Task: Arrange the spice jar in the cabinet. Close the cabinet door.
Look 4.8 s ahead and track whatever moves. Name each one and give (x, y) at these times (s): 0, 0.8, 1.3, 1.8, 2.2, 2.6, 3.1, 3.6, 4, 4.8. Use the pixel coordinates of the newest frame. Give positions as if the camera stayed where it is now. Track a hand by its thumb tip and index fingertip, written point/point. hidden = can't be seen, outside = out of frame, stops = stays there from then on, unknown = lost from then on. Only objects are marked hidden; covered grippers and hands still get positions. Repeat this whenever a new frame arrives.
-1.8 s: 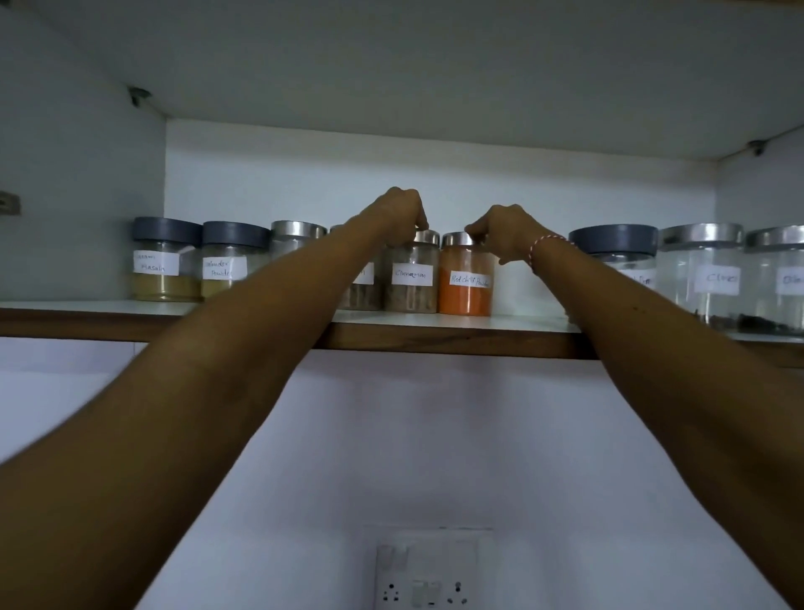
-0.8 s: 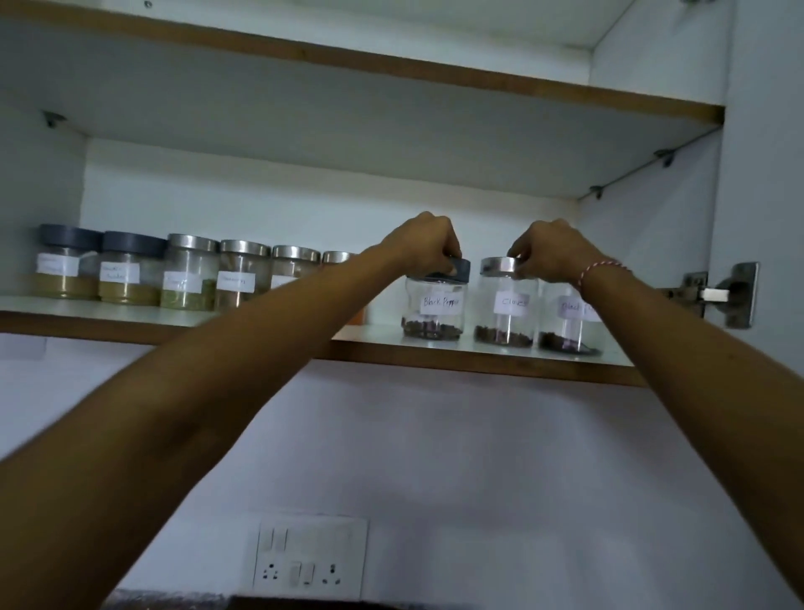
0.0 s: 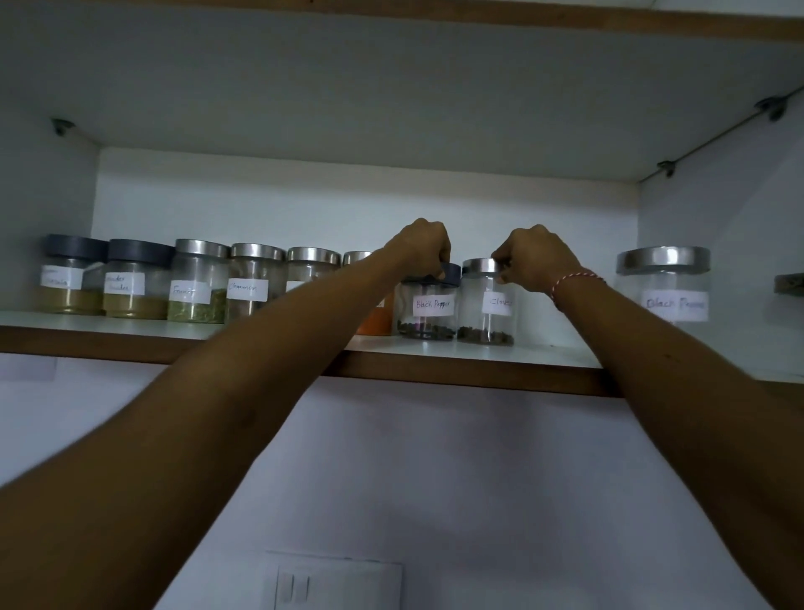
steel-lidded jar of black pepper: (662, 302) (662, 302) (642, 305) (560, 306) (546, 307) stops
left hand: (441, 273)/(442, 259) (522, 241)/(522, 219) (627, 251)/(631, 241) (512, 269)/(539, 261) (521, 265)/(532, 271) (509, 253)/(521, 232) (458, 274)/(450, 206) (63, 548)/(36, 371) unknown
right hand: (502, 275)/(498, 265) (602, 229)/(586, 207) (677, 260)/(669, 245) (592, 277)/(577, 266) (579, 279)/(566, 269) (601, 268)/(579, 240) (515, 276)/(549, 205) (220, 449)/(332, 301) unknown

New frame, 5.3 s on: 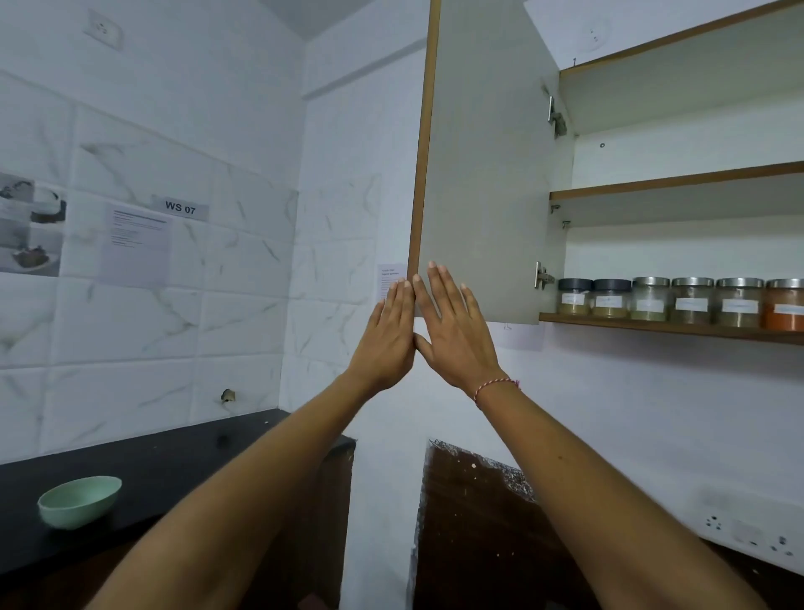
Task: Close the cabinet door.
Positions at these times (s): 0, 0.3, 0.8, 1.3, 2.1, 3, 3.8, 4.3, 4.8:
wooden cabinet door: (485, 157) (494, 159) (581, 140) (646, 159) (665, 193) (656, 221) outside stops
left hand: (406, 328)/(407, 281) (429, 335)/(427, 285) (557, 361)/(582, 302) (692, 372)/(733, 326) (748, 382)/(769, 334) (758, 374)/(767, 334) unknown
right hand: (411, 327)/(420, 273) (430, 334)/(437, 277) (587, 322)/(582, 273) (771, 351)/(758, 296) (783, 376)/outside (776, 377)/(803, 317) unknown

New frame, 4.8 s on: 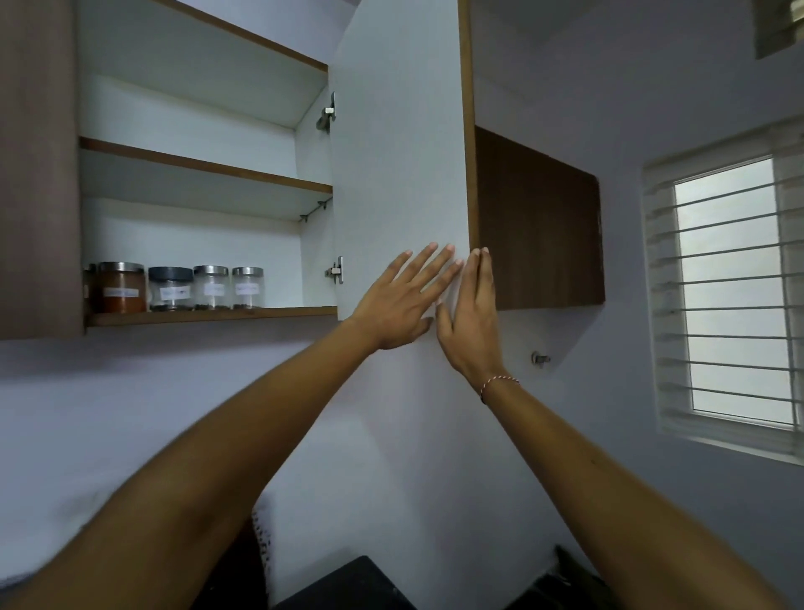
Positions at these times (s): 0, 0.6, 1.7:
wooden cabinet door: (404, 157) (292, 146) (295, 186)
left hand: (442, 310)/(456, 257) (225, 331)/(232, 261) (95, 379)/(97, 317)
right hand: (441, 293)/(475, 248) (206, 327)/(234, 256) (95, 360)/(115, 312)

